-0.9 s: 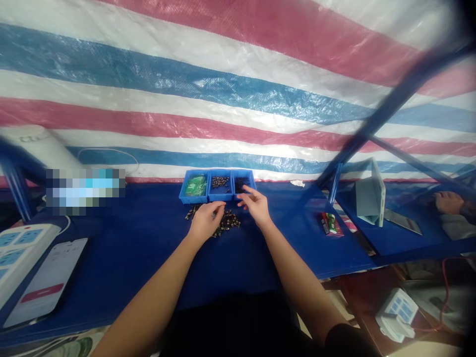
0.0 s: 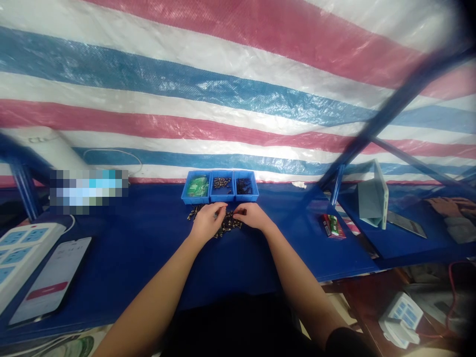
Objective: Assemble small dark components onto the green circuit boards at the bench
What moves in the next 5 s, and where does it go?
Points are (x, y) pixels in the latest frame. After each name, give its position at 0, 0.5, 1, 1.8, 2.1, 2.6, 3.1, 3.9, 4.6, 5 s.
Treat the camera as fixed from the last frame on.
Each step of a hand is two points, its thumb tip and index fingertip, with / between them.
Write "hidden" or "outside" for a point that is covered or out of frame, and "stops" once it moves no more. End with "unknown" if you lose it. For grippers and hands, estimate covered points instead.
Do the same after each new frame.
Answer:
small dark component: (233, 215) (234, 208) (229, 207) stops
right hand: (234, 217)/(234, 216) (236, 211)/(234, 210) (232, 208)/(230, 207) stops

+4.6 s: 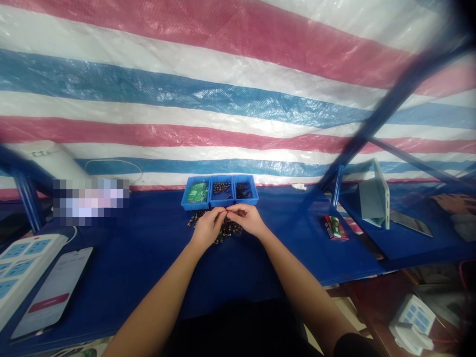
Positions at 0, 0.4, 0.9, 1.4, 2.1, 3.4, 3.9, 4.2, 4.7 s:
small dark component: (226, 210) (226, 210) (227, 210) (227, 209) (230, 209) (229, 209) (231, 203) (238, 202) hidden
right hand: (229, 216)/(227, 210) (230, 215)/(227, 211) (230, 216)/(229, 211) (230, 213)/(228, 208) (232, 211)/(232, 210) (233, 212)/(232, 209) (237, 205)/(235, 200) (240, 205)/(237, 204) (234, 219)/(230, 215)

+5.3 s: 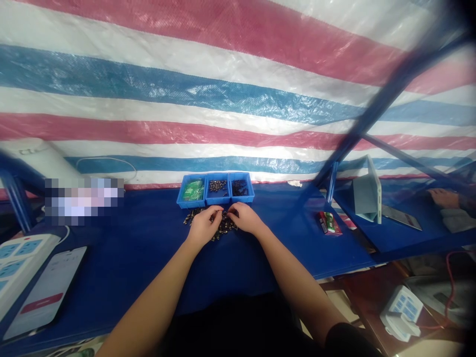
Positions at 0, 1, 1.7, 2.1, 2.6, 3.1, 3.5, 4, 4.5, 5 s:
right hand: (229, 215)/(229, 215) (225, 212)/(222, 207) stops

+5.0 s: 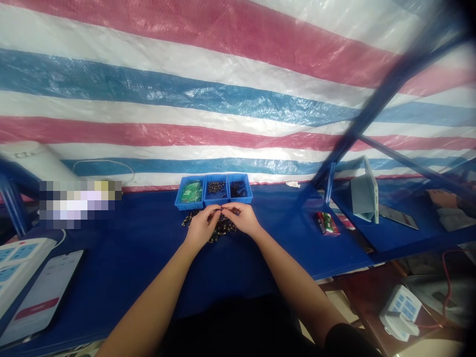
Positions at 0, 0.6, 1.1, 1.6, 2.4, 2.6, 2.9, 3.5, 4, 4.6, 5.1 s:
small dark component: hidden hidden hidden hidden hidden hidden hidden (234, 215) (234, 214) (223, 210) (223, 210)
right hand: (223, 212)/(222, 208) (222, 214)/(221, 209) (223, 213)/(221, 207) (223, 214)/(221, 207) (223, 212)/(223, 207) (226, 210)/(226, 206) (226, 210)/(225, 203) (240, 219)/(233, 216) (237, 214)/(235, 214) (225, 214)/(226, 210) (225, 213)/(224, 211)

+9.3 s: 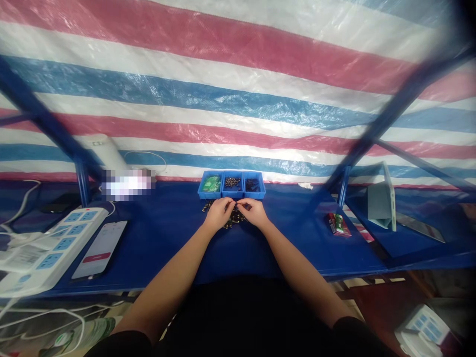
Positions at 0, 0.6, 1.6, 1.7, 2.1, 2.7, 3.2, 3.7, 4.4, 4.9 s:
small dark component: (236, 202) (237, 202) (239, 202) (239, 201) (238, 201) (237, 200) (238, 200) (238, 201) (241, 198) (244, 196)
right hand: (240, 206)/(237, 204) (240, 205)/(238, 203) (240, 204)/(238, 204) (240, 204)/(238, 204) (242, 202)/(240, 204) (241, 202)/(238, 200) (241, 203)/(239, 200) (241, 203)/(239, 201) (244, 199)/(241, 197) (246, 196)/(244, 198)

